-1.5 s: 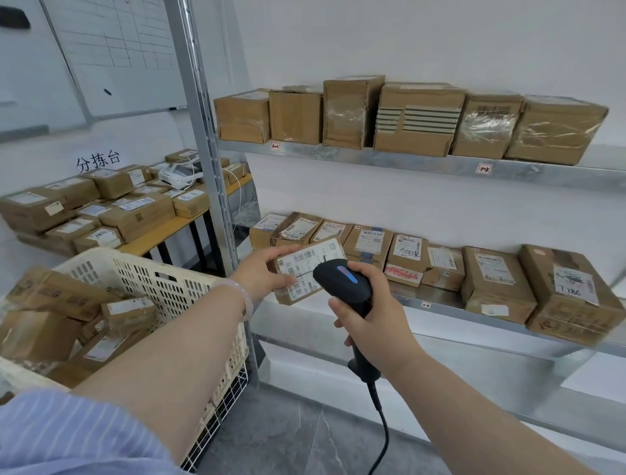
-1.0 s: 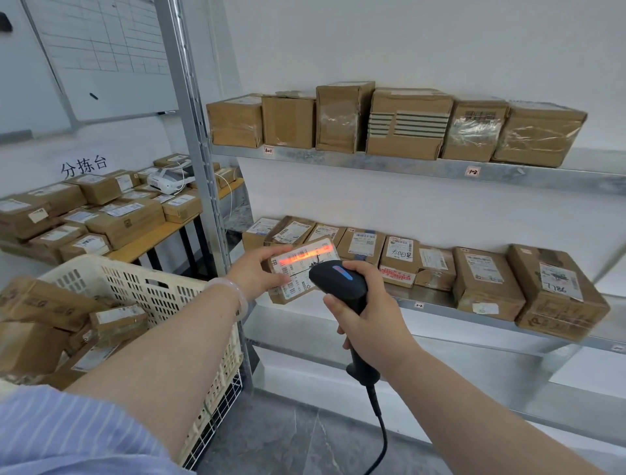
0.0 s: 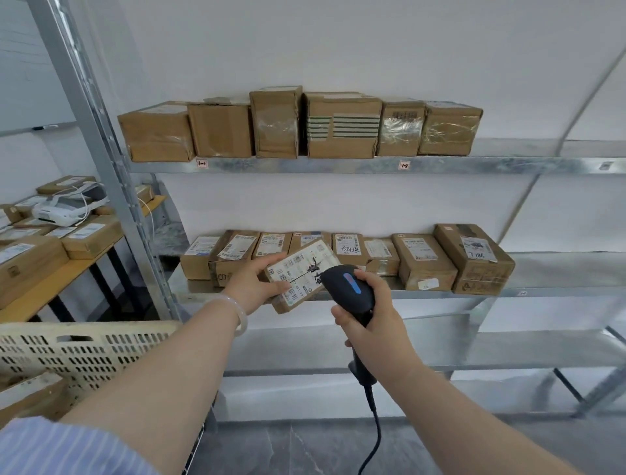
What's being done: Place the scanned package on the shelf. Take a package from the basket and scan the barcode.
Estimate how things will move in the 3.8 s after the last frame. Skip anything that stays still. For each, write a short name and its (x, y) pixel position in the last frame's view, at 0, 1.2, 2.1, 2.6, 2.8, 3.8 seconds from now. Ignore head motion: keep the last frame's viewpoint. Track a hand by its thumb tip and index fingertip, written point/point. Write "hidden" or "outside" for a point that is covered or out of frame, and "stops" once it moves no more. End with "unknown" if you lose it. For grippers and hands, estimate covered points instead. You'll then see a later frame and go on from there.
black handheld barcode scanner: (352, 297) (572, 147) (549, 138) (566, 174) (534, 199) (128, 374)
small cardboard box with purple-striped tape: (302, 274) (524, 141) (518, 133) (511, 131) (511, 134) hidden
left hand: (288, 287)/(287, 253) (534, 141)/(492, 126) (514, 174)/(510, 138) (513, 171)/(502, 134) (491, 197)/(478, 162) (79, 423)/(30, 403)
right hand: (332, 308)/(352, 274) (559, 147)/(587, 123) (540, 135)/(560, 116) (554, 174)/(573, 152) (518, 206)/(537, 180) (114, 400)/(114, 349)

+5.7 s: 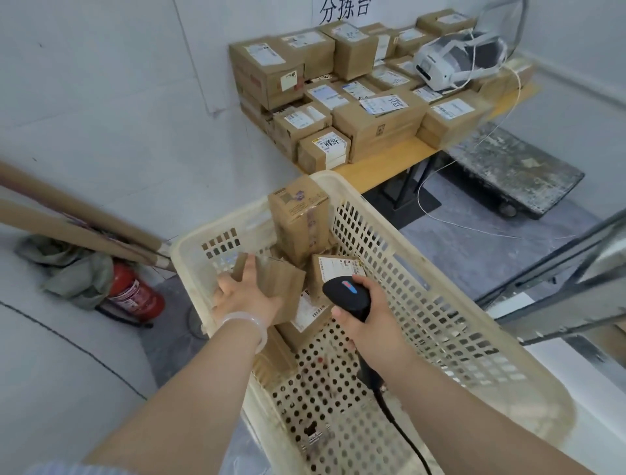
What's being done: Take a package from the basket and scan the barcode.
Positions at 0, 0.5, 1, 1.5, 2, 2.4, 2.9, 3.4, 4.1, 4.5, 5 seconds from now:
black handheld barcode scanner: (350, 302) (488, 342) outside outside hidden hidden hidden hidden hidden hidden hidden
taped cardboard box with blue-marked label: (269, 286) (387, 375) outside outside hidden hidden hidden hidden hidden hidden hidden
left hand: (277, 293)/(246, 252) (359, 394)/(304, 304) outside/(490, 432) outside outside outside outside outside outside outside outside
right hand: (335, 307)/(350, 279) (466, 338)/(497, 303) outside outside unknown

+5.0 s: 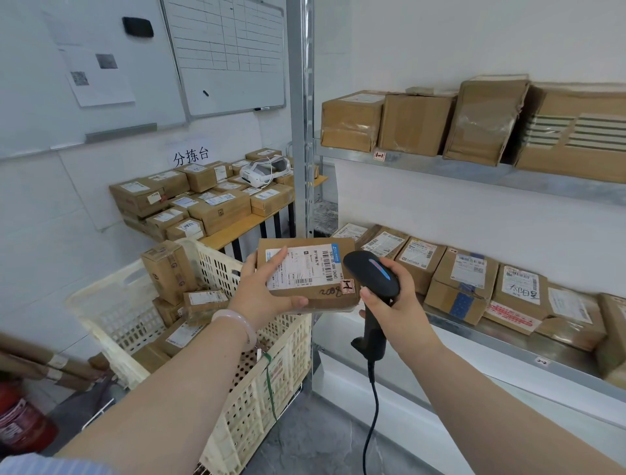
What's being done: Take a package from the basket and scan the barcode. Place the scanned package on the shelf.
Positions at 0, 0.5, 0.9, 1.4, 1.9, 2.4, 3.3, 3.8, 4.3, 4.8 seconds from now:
black handheld barcode scanner: (373, 281) (352, 286) (343, 298) (351, 304) (351, 308) (348, 311) (449, 308) outside outside outside
taped cardboard box with blue-marked label: (307, 273) (285, 254) (284, 258) (288, 263) (285, 264) (282, 268) (360, 274) (604, 338) outside outside
left hand: (305, 300)/(286, 247) (273, 284)/(276, 224) (261, 280)/(286, 226) (263, 285)/(292, 231) (260, 288)/(290, 233) (255, 292)/(286, 236) (350, 293)/(347, 236) (623, 368)/(572, 283) outside outside
right hand: (359, 291)/(379, 260) (339, 302)/(347, 266) (330, 320)/(333, 280) (339, 329)/(341, 289) (340, 332)/(343, 293) (335, 334)/(340, 293) (426, 315)/(457, 286) outside outside outside

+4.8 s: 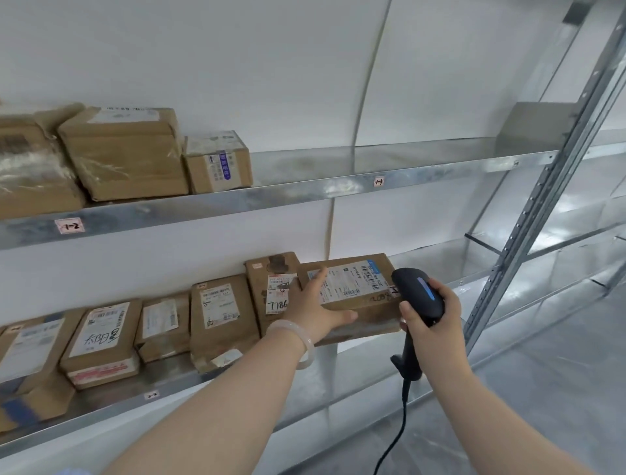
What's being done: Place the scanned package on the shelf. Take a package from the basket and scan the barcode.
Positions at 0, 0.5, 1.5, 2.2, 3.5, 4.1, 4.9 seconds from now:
black handheld barcode scanner: (419, 301) (408, 257) (376, 260) (77, 452) hidden outside outside
taped cardboard box with blue-marked label: (350, 294) (359, 261) (336, 268) hidden hidden hidden hidden
left hand: (357, 313)/(324, 264) (367, 271)/(338, 243) (342, 276)/(329, 256) outside unknown
right hand: (399, 305)/(424, 282) (398, 264)/(409, 245) (367, 266)/(379, 248) outside/(58, 428) unknown

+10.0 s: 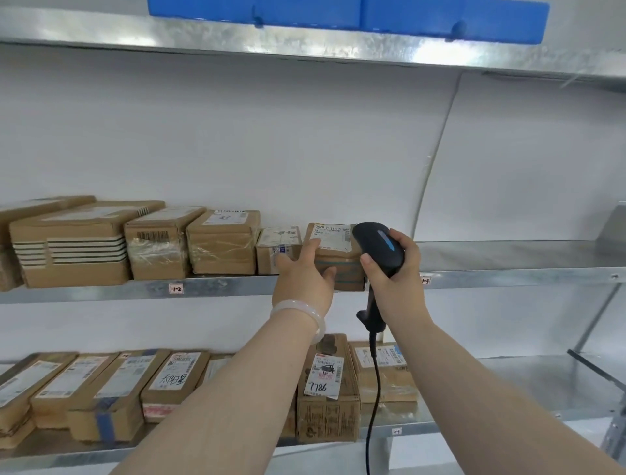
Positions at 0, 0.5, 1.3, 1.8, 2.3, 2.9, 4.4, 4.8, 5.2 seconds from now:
black handheld barcode scanner: (379, 255) (365, 255) (217, 372) outside outside outside outside outside outside
left hand: (330, 264)/(315, 237) (331, 276)/(317, 237) (182, 387)/(163, 344) outside outside outside outside outside outside
right hand: (363, 256)/(389, 234) (351, 259)/(370, 236) (200, 392)/(219, 349) outside outside outside outside outside outside

